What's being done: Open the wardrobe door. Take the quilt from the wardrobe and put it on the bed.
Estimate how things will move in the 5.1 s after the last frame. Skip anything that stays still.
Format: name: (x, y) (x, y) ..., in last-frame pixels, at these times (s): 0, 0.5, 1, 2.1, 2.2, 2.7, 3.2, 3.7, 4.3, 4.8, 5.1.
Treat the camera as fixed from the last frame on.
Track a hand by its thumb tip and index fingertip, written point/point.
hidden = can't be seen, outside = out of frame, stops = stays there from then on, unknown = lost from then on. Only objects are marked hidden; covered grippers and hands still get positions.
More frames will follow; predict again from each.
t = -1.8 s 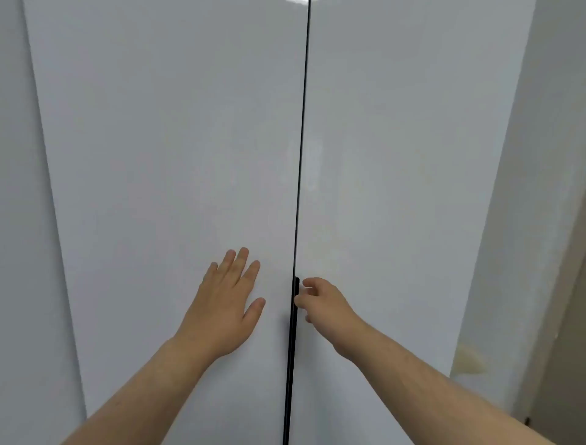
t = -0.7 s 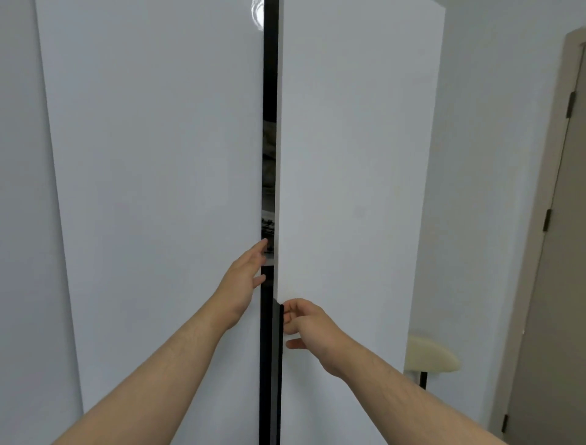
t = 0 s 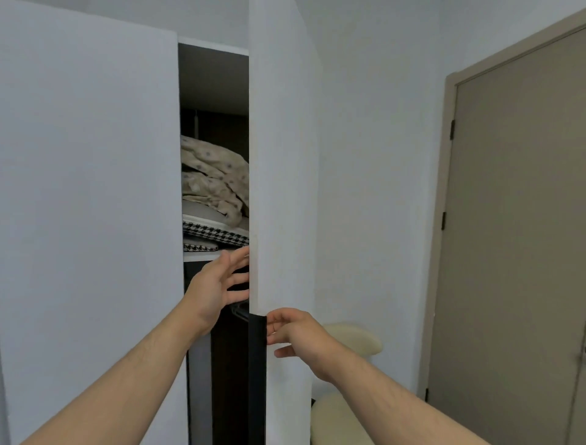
white wardrobe door with black handle: (286, 280) (342, 271) (337, 198) stops
plain white wardrobe door: (92, 271) (92, 271) (92, 271) (92, 271) (96, 219) (82, 214) outside outside outside stops
left hand: (228, 248)/(255, 246) (378, 278)/(381, 254) (356, 274)/(355, 243) (193, 254)/(166, 224) (189, 255)/(165, 225) (166, 257)/(128, 215) (13, 298)/outside outside outside (111, 161)/(118, 142) (188, 153)/(181, 137)
right hand: (275, 340)/(259, 326) (400, 351)/(376, 330) (421, 306)/(417, 276) (212, 301)/(217, 275) (212, 303)/(218, 279) (226, 290)/(222, 262) (66, 225)/(52, 193) outside outside (240, 185)/(240, 178) (275, 185)/(277, 182)

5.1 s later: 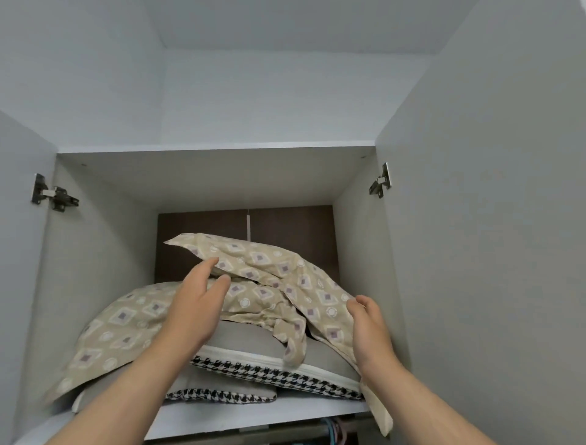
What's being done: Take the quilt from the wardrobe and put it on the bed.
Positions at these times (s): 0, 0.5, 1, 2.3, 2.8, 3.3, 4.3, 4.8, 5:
beige diamond-patterned pillow: (293, 275) (293, 275) (277, 280) (171, 276) outside hidden hidden hidden hidden
left hand: (226, 274)/(219, 251) (254, 222)/(238, 215) (246, 261)/(228, 265) (71, 242)/(53, 251) outside unknown
right hand: (348, 301)/(349, 293) (336, 283)/(353, 296) (315, 294)/(327, 303) (280, 263)/(296, 261) (264, 277)/(365, 262) unknown

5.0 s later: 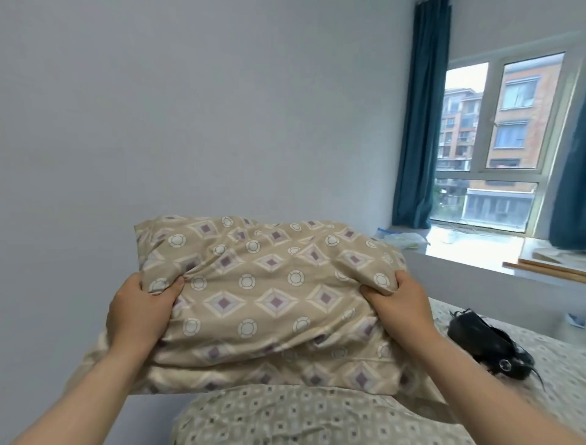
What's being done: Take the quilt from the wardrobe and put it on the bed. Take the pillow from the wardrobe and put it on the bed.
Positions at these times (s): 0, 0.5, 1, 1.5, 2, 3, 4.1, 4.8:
beige diamond-patterned pillow: (270, 303) (367, 387) outside outside outside hidden hidden hidden
left hand: (180, 276)/(162, 286) (316, 345)/(305, 342) outside outside/(337, 434) (426, 350)/(431, 335) unknown
right hand: (362, 285)/(376, 285) (441, 411)/(457, 418) outside outside (562, 437)/(577, 433) unknown

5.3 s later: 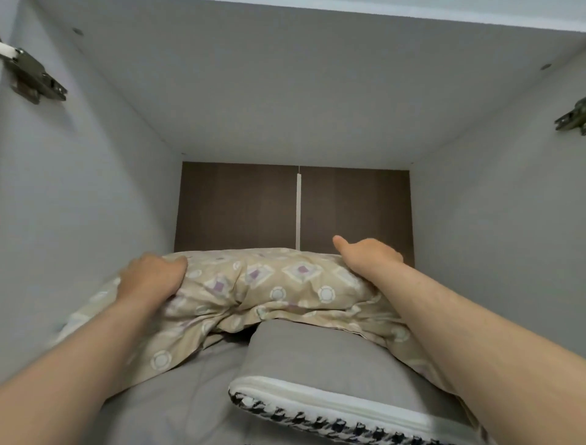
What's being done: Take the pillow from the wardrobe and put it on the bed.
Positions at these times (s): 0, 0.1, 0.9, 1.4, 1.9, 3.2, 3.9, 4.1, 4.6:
beige diamond-patterned pillow: (261, 284) (256, 284) (268, 266) (432, 305) hidden hidden hidden hidden hidden
left hand: (183, 257)/(159, 272) (185, 254)/(155, 269) (193, 232)/(167, 245) (247, 201)/(206, 244) unknown
right hand: (335, 237)/(359, 256) (324, 254)/(347, 271) (355, 223)/(374, 231) outside unknown

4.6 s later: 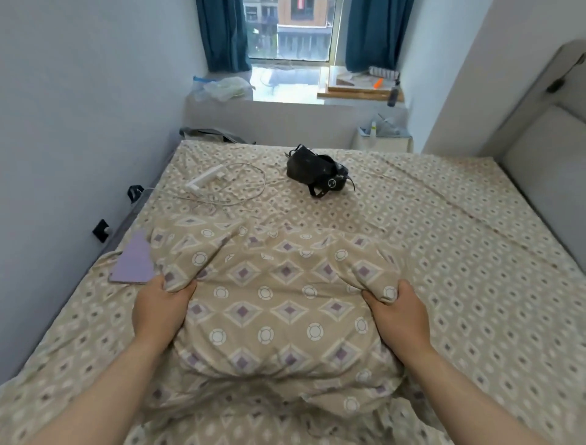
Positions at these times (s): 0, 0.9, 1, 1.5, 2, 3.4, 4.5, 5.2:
beige diamond-patterned pillow: (275, 312) (266, 331) stops
left hand: (194, 276)/(185, 285) (216, 297)/(197, 297) (218, 274)/(218, 276) (363, 150)/(389, 160) unknown
right hand: (364, 289)/(382, 295) (335, 328)/(360, 321) (338, 315)/(358, 304) outside unknown

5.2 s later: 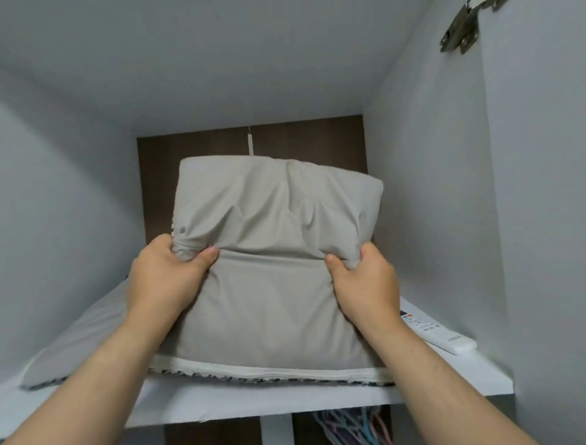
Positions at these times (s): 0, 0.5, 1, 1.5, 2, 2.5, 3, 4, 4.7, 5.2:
grey cushion with houndstooth edge: (272, 266) (200, 395) hidden hidden hidden hidden hidden hidden hidden hidden
left hand: (213, 243)/(186, 257) (61, 370)/(16, 401) unknown
right hand: (329, 253)/(350, 266) (292, 427)/(352, 404) unknown

